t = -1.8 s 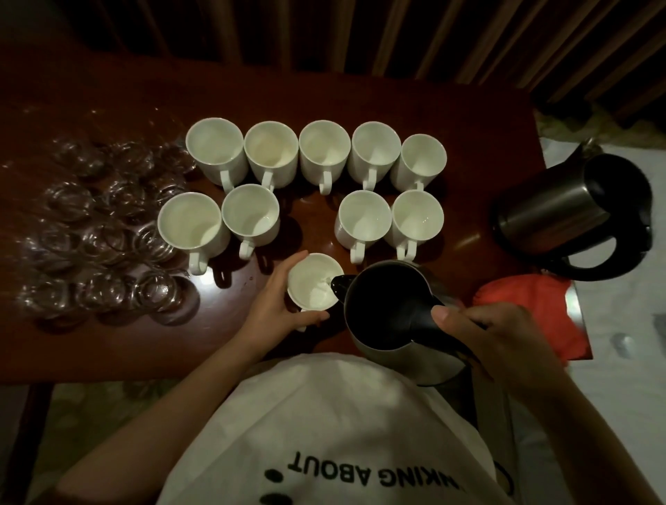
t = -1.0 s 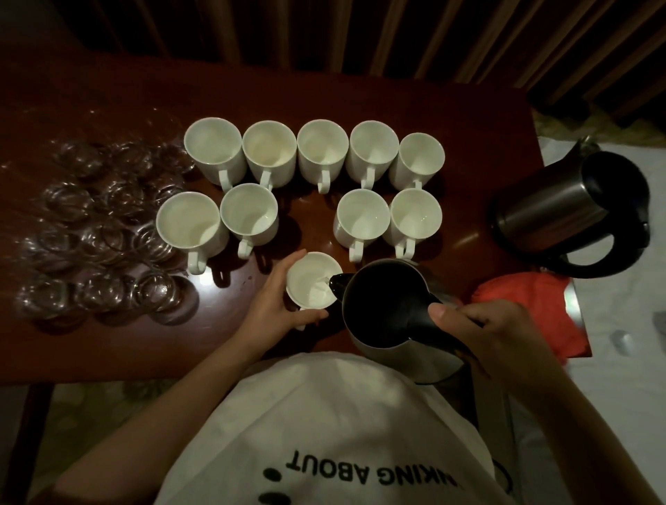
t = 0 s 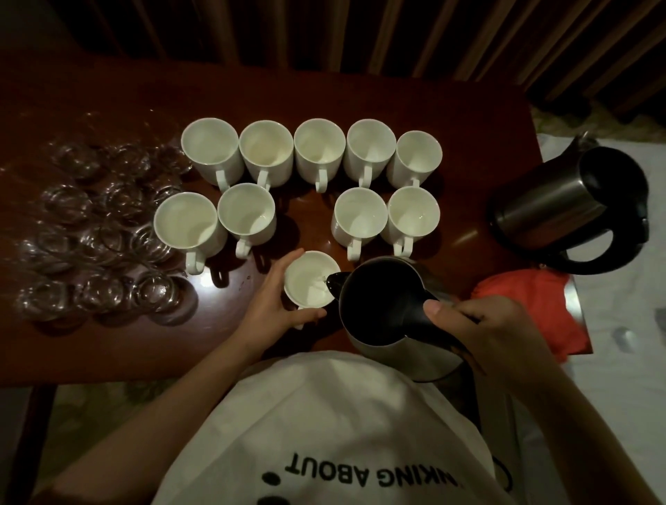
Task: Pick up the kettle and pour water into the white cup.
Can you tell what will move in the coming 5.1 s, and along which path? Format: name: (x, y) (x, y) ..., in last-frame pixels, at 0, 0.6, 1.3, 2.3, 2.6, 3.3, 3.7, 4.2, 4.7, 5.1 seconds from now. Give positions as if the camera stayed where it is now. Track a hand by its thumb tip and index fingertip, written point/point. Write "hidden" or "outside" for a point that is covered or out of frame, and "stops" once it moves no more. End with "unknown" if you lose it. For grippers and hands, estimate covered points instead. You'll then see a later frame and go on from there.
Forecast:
steel kettle with black lid: (392, 311) (392, 313) (392, 311) (391, 313) (391, 312) (389, 311) (388, 311) (403, 318) (418, 321) (422, 322)
white ceramic mug: (311, 281) (312, 281) (312, 282) (311, 282) (312, 282) (312, 281) (311, 281) (312, 281) (306, 246) (310, 229)
left hand: (328, 312)/(304, 250) (327, 312)/(304, 250) (326, 313)/(303, 251) (327, 314)/(304, 251) (327, 314)/(304, 251) (326, 314)/(303, 252) (326, 313)/(305, 251) (326, 314)/(305, 252) (326, 271)/(290, 220) (333, 246)/(293, 201)
right hand: (423, 308)/(462, 348) (419, 305)/(469, 352) (418, 307)/(473, 347) (415, 308)/(471, 345) (418, 307)/(469, 344) (417, 307)/(465, 345) (417, 308)/(464, 347) (443, 318)/(477, 365) (472, 330)/(498, 382) (472, 329)/(502, 382)

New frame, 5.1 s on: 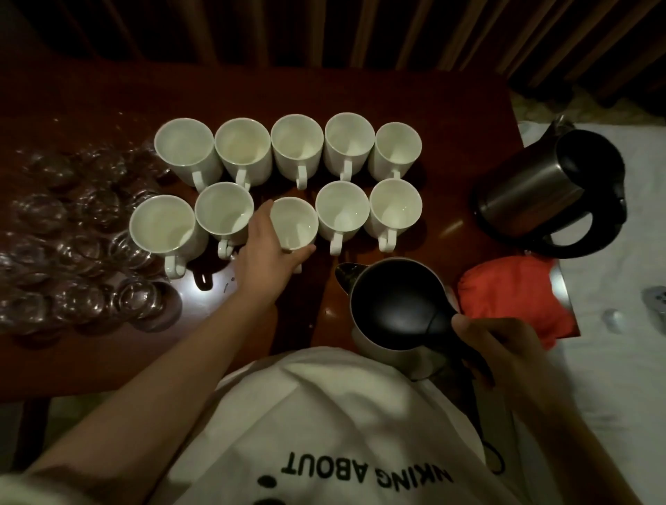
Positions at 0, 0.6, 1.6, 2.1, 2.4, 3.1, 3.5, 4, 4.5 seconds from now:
steel kettle with black lid: (403, 313) (393, 313) (361, 312) (347, 310) (347, 308) (340, 310) (338, 309) stops
white ceramic mug: (226, 212) (228, 212) (262, 286) (270, 291) stops
left hand: (316, 243)/(273, 199) (253, 235)/(208, 196) (278, 317)/(254, 258) (287, 321)/(261, 264) stops
right hand: (451, 318)/(483, 370) (440, 312)/(475, 360) (403, 312)/(432, 354) (370, 307)/(428, 344) (375, 300)/(428, 341) (366, 301)/(416, 336) (361, 299)/(417, 333) (360, 293)/(412, 333) (359, 294)/(409, 336)

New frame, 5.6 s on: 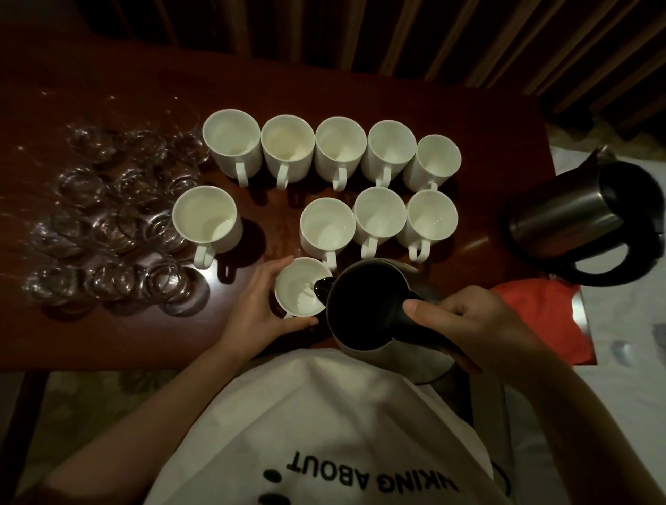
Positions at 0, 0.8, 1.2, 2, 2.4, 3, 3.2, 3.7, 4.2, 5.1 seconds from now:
white ceramic mug: (303, 288) (303, 288) (303, 289) (303, 289) (302, 288) (269, 261) (269, 246) (273, 235) stops
white ceramic mug: (206, 218) (206, 218) (206, 218) (206, 218) (206, 218) (206, 218) (206, 218) (206, 218) (210, 215) (233, 290)
left hand: (317, 321)/(297, 259) (317, 321)/(294, 262) (317, 321)/(295, 260) (317, 321)/(292, 261) (318, 320)/(292, 264) (291, 285)/(250, 239) (291, 266)/(250, 222) (276, 241)/(242, 204) (243, 230)/(192, 187) (240, 329)/(232, 260)
right hand: (394, 309)/(450, 350) (397, 303)/(454, 346) (397, 301)/(451, 348) (395, 297)/(450, 346) (403, 298)/(448, 348) (419, 302)/(454, 349) (423, 303)/(458, 349) (420, 300)/(468, 348) (419, 300)/(456, 348) (407, 298)/(451, 349)

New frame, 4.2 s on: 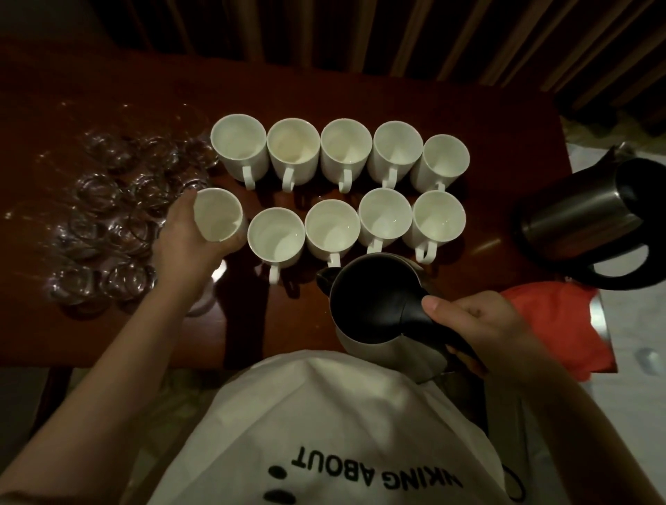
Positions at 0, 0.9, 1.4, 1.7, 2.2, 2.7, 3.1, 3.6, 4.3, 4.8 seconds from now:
steel kettle with black lid: (384, 308) (381, 312) (377, 318) (376, 320) (396, 334) stops
white ceramic mug: (216, 218) (239, 291) (275, 308) (300, 310) (309, 310) stops
left hand: (248, 232)/(199, 191) (245, 330)/(238, 261) (279, 352)/(279, 274) (305, 350)/(300, 276) (320, 348)/(301, 279) stops
right hand: (419, 302)/(459, 352) (408, 300)/(453, 353) (401, 302)/(448, 351) (403, 302)/(453, 352) (423, 324)/(470, 366) (413, 320)/(471, 373) (411, 320)/(470, 374) (411, 318)/(471, 373) (408, 318)/(466, 373) (407, 315)/(465, 372)

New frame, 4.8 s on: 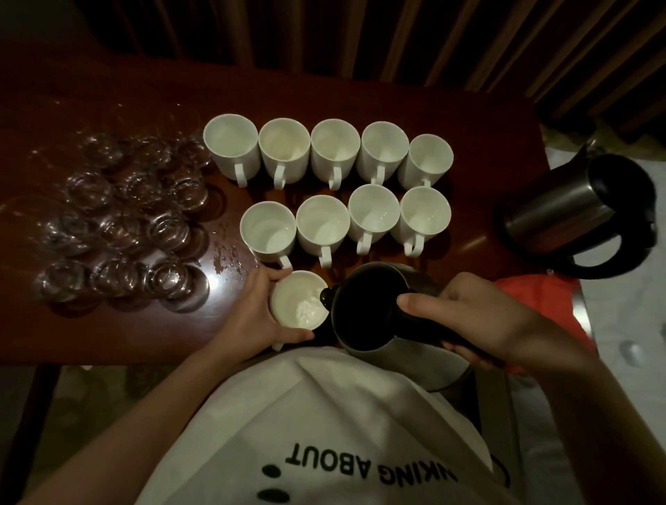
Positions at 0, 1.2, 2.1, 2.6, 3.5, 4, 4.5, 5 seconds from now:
white ceramic mug: (299, 301) (299, 301) (298, 301) (298, 301) (299, 302) (298, 302) (265, 300) (254, 296)
left hand: (314, 339)/(291, 273) (312, 338)/(293, 273) (315, 339)/(295, 270) (315, 338)/(294, 271) (314, 338)/(292, 273) (313, 339)/(290, 274) (280, 328)/(241, 284) (273, 325)/(230, 277)
right hand: (395, 297)/(451, 347) (390, 293)/(450, 345) (388, 293)/(447, 345) (386, 293)/(445, 345) (390, 296)/(455, 351) (407, 300)/(457, 354) (416, 299)/(471, 354) (412, 298)/(462, 350)

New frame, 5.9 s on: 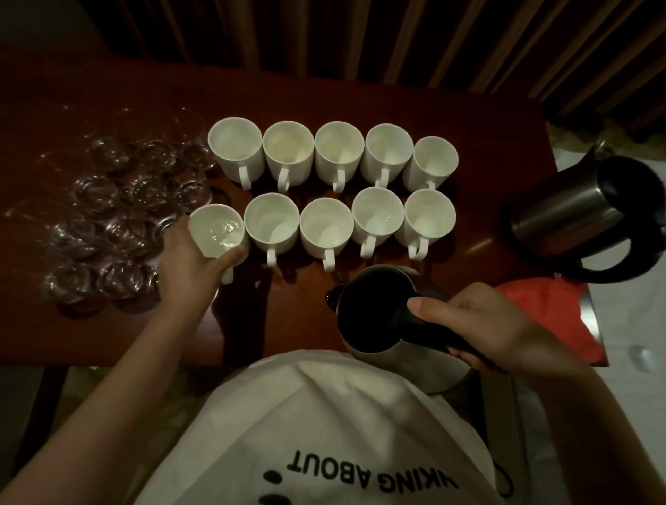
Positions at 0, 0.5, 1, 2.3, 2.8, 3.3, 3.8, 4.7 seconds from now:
steel kettle with black lid: (389, 320) (389, 316) (392, 299) (398, 308) (398, 312) (391, 312) stops
white ceramic mug: (218, 233) (218, 214) stops
white ceramic mug: (236, 146) (236, 146) (240, 143) (279, 263) (301, 298) (308, 291) stops
left hand: (243, 248)/(201, 221) (249, 227)/(204, 198) (262, 161)/(219, 122) (306, 305)/(269, 222) (309, 333)/(296, 264) (319, 327)/(305, 255) stops
right hand: (404, 301)/(455, 354) (403, 298)/(451, 342) (402, 268)/(413, 306) (422, 295)/(463, 333) (423, 296)/(464, 340) (405, 291)/(451, 341) (396, 287)/(450, 338) (388, 287)/(443, 345)

